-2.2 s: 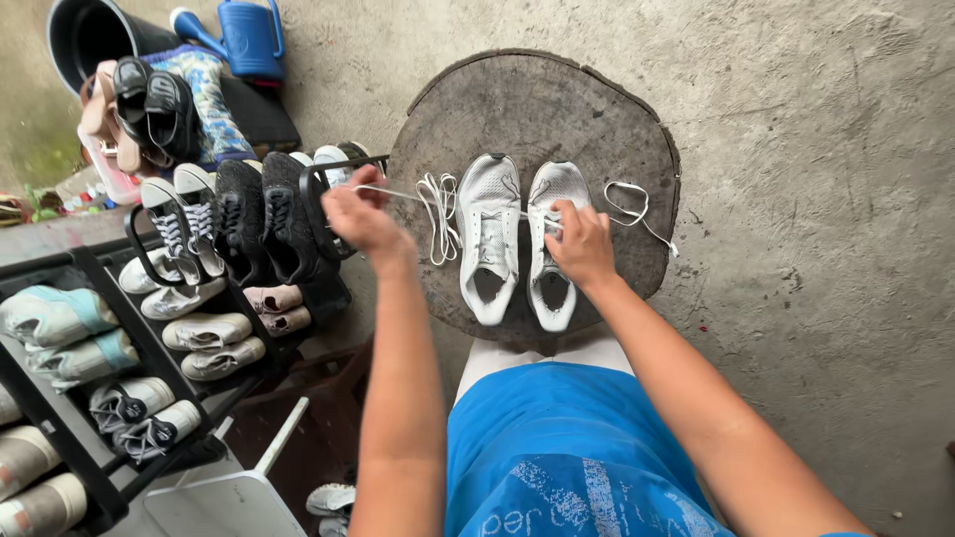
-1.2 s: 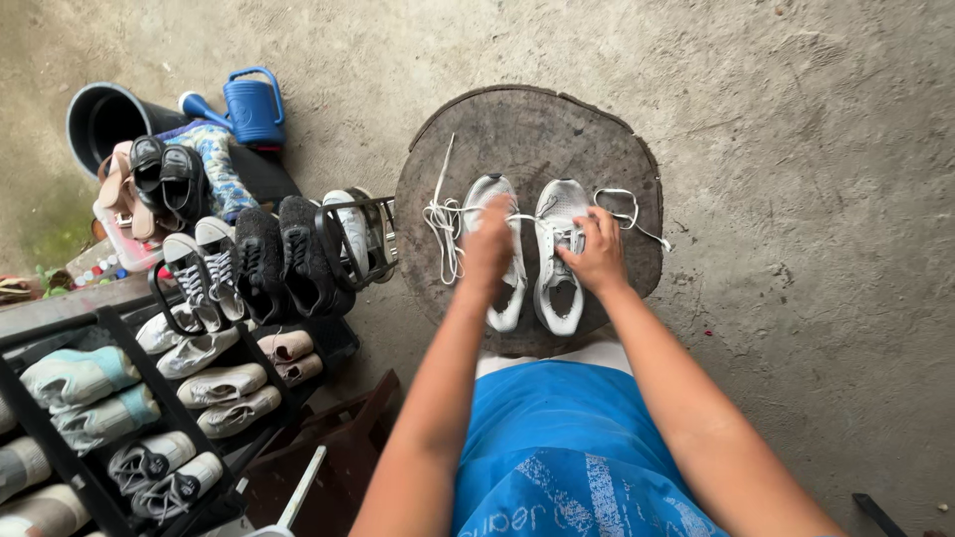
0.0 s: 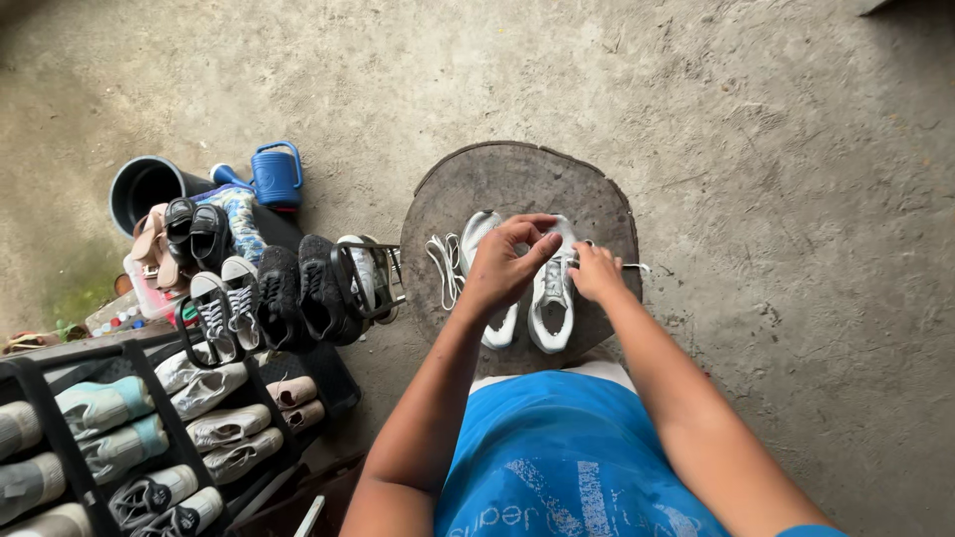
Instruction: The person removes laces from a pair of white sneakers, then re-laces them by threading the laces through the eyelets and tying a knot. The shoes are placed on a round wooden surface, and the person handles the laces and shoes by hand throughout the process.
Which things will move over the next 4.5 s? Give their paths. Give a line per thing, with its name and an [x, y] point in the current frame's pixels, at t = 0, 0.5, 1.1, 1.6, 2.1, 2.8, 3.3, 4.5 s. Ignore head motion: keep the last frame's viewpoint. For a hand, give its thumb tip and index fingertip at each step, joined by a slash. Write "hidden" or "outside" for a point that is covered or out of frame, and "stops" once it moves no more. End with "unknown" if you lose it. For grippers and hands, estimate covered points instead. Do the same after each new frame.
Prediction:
white sneaker: [552, 286] [552, 286] [552, 286] [552, 286] [552, 286] [535, 285] [533, 286] [458, 414]
white shoelace: [564, 261] [561, 256] [582, 287] [591, 271] [563, 217] [538, 244] [535, 255] [505, 267]
left hand: [555, 238]/[544, 254] [540, 231]/[555, 207] [571, 176]/[576, 157] [605, 170]/[609, 143] [544, 145]/[551, 129] [515, 255]/[513, 258] [501, 243]/[493, 254] [491, 110]/[506, 84]
right hand: [571, 264]/[575, 241] [607, 229]/[594, 242] [671, 251]/[647, 211] [703, 165]/[688, 168] [646, 91]/[634, 112] [531, 277]/[539, 256] [533, 281]/[551, 264] [547, 96]/[546, 80]

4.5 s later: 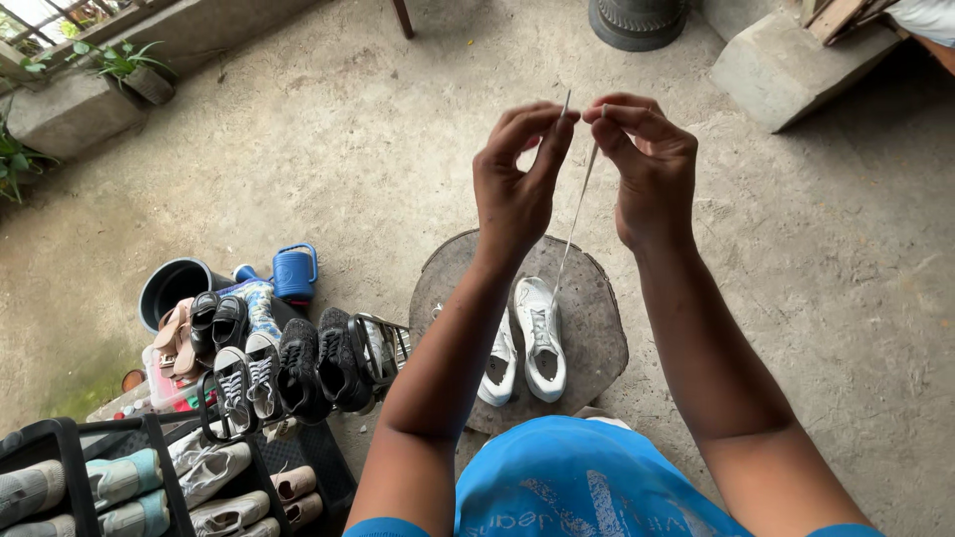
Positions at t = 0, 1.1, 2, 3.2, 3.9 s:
white sneaker: [539, 339] [561, 329] [562, 333] [562, 339] [562, 346]
white shoelace: [571, 231] [559, 291] [571, 305] stops
left hand: [568, 125]/[576, 115] [568, 327]/[570, 325] [568, 334]/[570, 333] [567, 310]/[563, 312] [572, 317]/[569, 320]
right hand: [597, 124]/[596, 116] [581, 302]/[591, 303] [587, 298]/[593, 298] [577, 323]/[576, 314] [579, 328]/[574, 323]

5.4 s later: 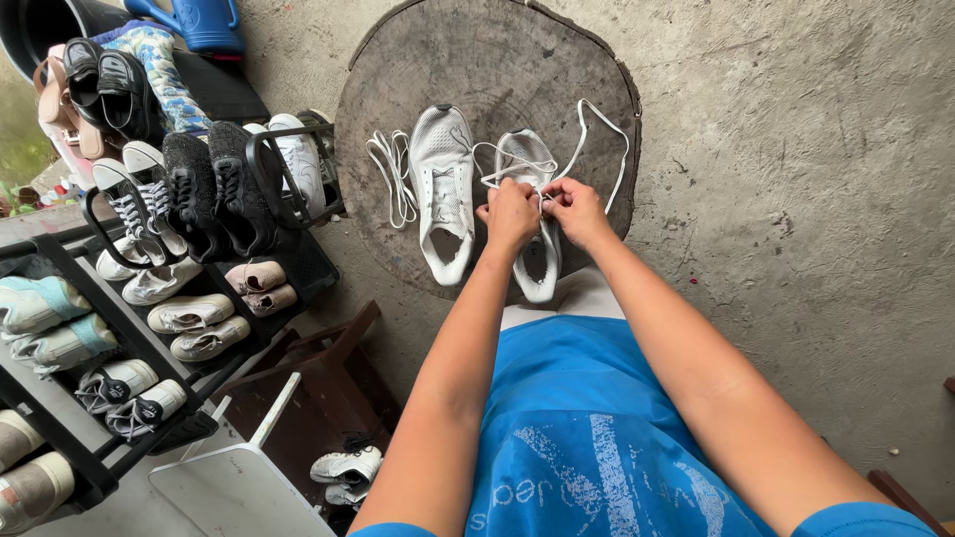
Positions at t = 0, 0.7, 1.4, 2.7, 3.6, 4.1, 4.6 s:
white sneaker: [530, 215] [528, 219] [522, 219] [422, 355] stops
white shoelace: [546, 183] [546, 185] [540, 186] [429, 335] [425, 373] [418, 374] [419, 383]
left hand: [537, 198]/[533, 199] [525, 211]/[523, 204] [519, 228]/[497, 195] [378, 392]/[346, 358] [373, 422]/[331, 385] [383, 432]/[339, 391] [383, 446]/[342, 401]
right hand: [547, 204]/[544, 193] [569, 203]/[564, 190] [542, 204]/[538, 192] [452, 371]/[452, 352] [459, 396]/[455, 373] [457, 398]/[453, 375] [454, 412]/[452, 363]

